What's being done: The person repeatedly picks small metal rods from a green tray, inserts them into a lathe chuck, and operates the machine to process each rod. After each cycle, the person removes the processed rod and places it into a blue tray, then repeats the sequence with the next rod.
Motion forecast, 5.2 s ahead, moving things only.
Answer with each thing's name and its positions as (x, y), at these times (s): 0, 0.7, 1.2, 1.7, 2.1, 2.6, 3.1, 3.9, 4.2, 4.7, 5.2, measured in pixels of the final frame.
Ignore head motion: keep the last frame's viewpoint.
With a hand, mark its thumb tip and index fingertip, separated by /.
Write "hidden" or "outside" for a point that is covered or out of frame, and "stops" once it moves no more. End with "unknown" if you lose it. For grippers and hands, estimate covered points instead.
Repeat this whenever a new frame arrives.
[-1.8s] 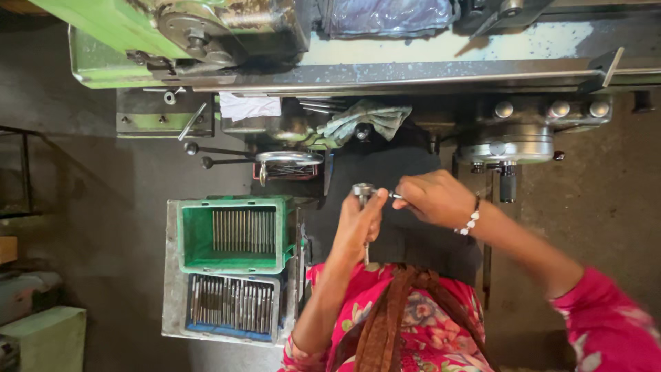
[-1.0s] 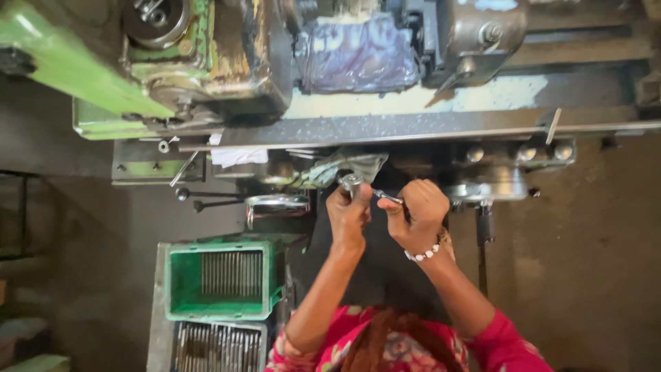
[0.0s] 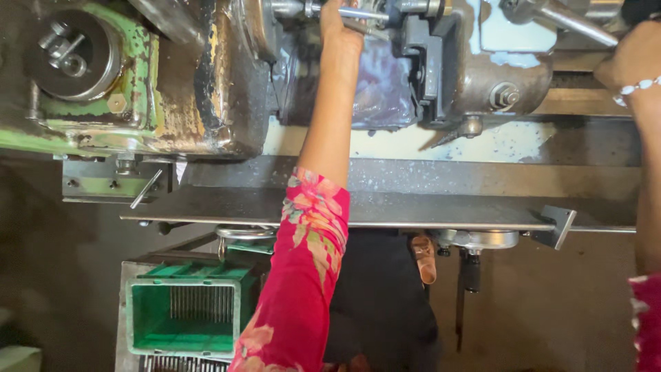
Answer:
steel rod: (358, 13) (359, 33) (366, 21) (358, 21) (351, 21) hidden hidden hidden hidden hidden hidden
steel rod: (354, 17) (359, 19) hidden hidden hidden hidden (310, 160) (321, 328) (289, 336) (305, 328) (251, 291)
ring-shaped lathe dog with screw: (320, 49) (314, 44) (319, 33) (310, 30) (313, 29) (301, 36) hidden hidden hidden hidden hidden
ring-shaped lathe dog with screw: (309, 8) hidden hidden hidden hidden hidden hidden (312, 362) outside (314, 340) (347, 298)
tailstock lever with black knob: (573, 23) (590, 3) outside (618, 8) (606, 11) hidden hidden hidden hidden hidden hidden
left hand: outside (329, 18)/(326, 16) (344, 10)/(343, 12) (326, 8)/(335, 10) (325, 3)/(336, 7) unknown
right hand: (605, 65)/(628, 57) (604, 39)/(619, 27) (620, 34)/(631, 15) (628, 20)/outside (626, 18)/(646, 1) unknown

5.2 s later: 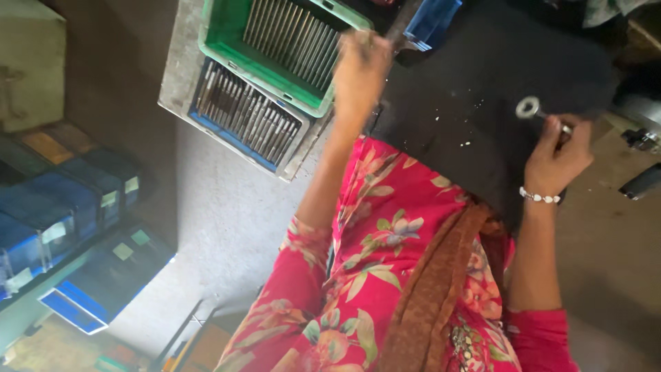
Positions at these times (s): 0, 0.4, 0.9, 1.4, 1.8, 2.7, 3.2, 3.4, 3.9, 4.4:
steel rod: (366, 46) (304, 18) hidden hidden hidden hidden hidden hidden hidden hidden
steel rod: hidden hidden hidden hidden hidden hidden hidden (502, 99) (454, 137) (460, 143)
ring-shaped lathe dog with screw: (528, 107) (513, 114) (512, 107) (514, 99) (512, 94) (518, 95) (514, 92) (534, 93) (509, 116) (510, 124)
left hand: (381, 45)/(371, 40) (304, 21)/(301, 9) (312, 56)/(299, 21) (266, 82)/(247, 62) (241, 109)/(219, 90) (231, 93)/(226, 87) (414, 63)/(421, 57) (511, 95)/(514, 99) (509, 94)/(498, 125) (503, 105)/(502, 128)
right hand: (554, 118)/(556, 122) (542, 116)/(546, 121) (541, 113)/(545, 116) (545, 106)/(547, 108) (547, 101)/(550, 102) (552, 104)/(554, 101) (532, 105)/(534, 109) (540, 120)/(548, 122) (507, 145)/(537, 142) (510, 151)/(535, 148)

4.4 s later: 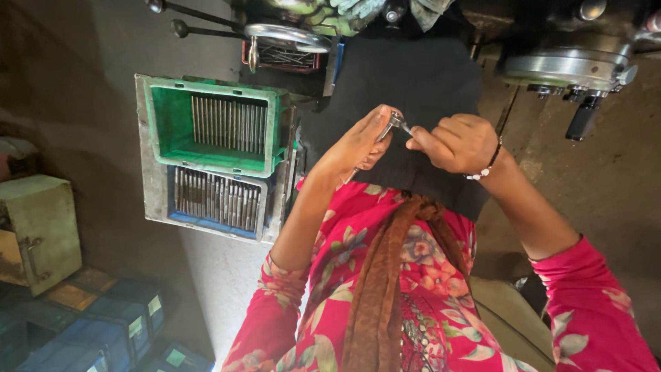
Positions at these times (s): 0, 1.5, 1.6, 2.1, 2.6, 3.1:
steel rod: (370, 151) (329, 155) (326, 158) (341, 156) (387, 118) hidden
ring-shaped lathe dog with screw: (396, 120) (332, 107) (332, 107) (345, 105) (376, 50) outside
left hand: (382, 109)/(397, 124) (343, 104)/(342, 116) (345, 106)/(338, 122) (368, 103)/(357, 129) (390, 49)/(382, 93) outside
right hand: (407, 140)/(417, 130) (362, 125)/(373, 115) (365, 128)/(373, 117) (374, 120)/(392, 110) (422, 71)/(479, 72) outside

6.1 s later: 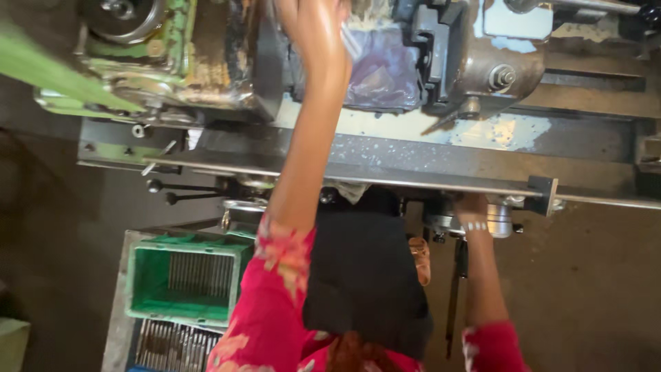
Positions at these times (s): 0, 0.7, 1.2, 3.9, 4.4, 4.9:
steel rod: (349, 41) (332, 287) (306, 295) hidden hidden hidden
ring-shaped lathe dog with screw: hidden (338, 284) (343, 339) (379, 239) (382, 235) (357, 246)
left hand: outside (353, 274)/(341, 282) (360, 318)/(341, 324) unknown
right hand: (451, 186)/(463, 176) (388, 272)/(375, 277) (372, 298)/(371, 315) (395, 231)/(400, 231) (396, 228)/(399, 227) (371, 243)/(374, 242)

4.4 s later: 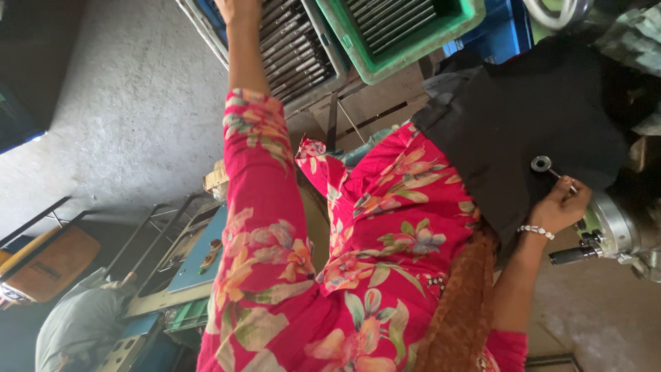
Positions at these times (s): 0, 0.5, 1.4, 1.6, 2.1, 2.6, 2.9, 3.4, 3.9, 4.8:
steel rod: hidden hidden (486, 189) (491, 180) (505, 157) (570, 183) (626, 206) (619, 202) (566, 196) (583, 233)
ring-shaped lathe dog with screw: (541, 164) (546, 157) (568, 186) (577, 184) (605, 196) (643, 213) (605, 196) (628, 207) (584, 233) (640, 210)
right hand: (567, 176)/(568, 179) (565, 171)/(567, 174) (559, 211)/(576, 209) (572, 207)/(585, 211) (539, 211)/(524, 207) (574, 235)/(547, 236) (616, 250)/(593, 239) (636, 251)/(652, 262) (615, 228)/(582, 236) (637, 246)/outside

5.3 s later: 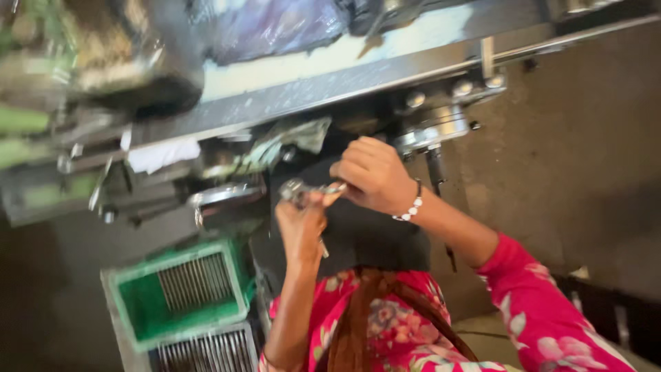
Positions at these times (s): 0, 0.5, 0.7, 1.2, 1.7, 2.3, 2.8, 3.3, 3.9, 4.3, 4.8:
steel rod: hidden outside outside outside outside outside hidden hidden (290, 164) (314, 198) (320, 222)
steel rod: (314, 229) (309, 94) (307, 52) outside outside outside outside hidden hidden hidden outside
ring-shaped lathe dog with screw: (294, 191) (272, 113) (286, 65) outside outside outside outside hidden hidden hidden hidden
ring-shaped lathe dog with screw: hidden outside outside outside outside hidden hidden hidden (291, 163) (316, 198) (321, 221)
left hand: (321, 187)/(319, 198) (301, 117)/(287, 132) (318, 59)/(310, 79) outside outside outside outside outside (305, 164)/(295, 180) (326, 191)/(313, 207) (307, 208)/(301, 222)
right hand: (329, 188)/(341, 175) (309, 107)/(344, 114) (338, 42)/(356, 58) outside outside outside outside (569, 45)/(561, 52) (390, 113)/(397, 103) (348, 186)/(343, 194) (324, 200)/(321, 210)

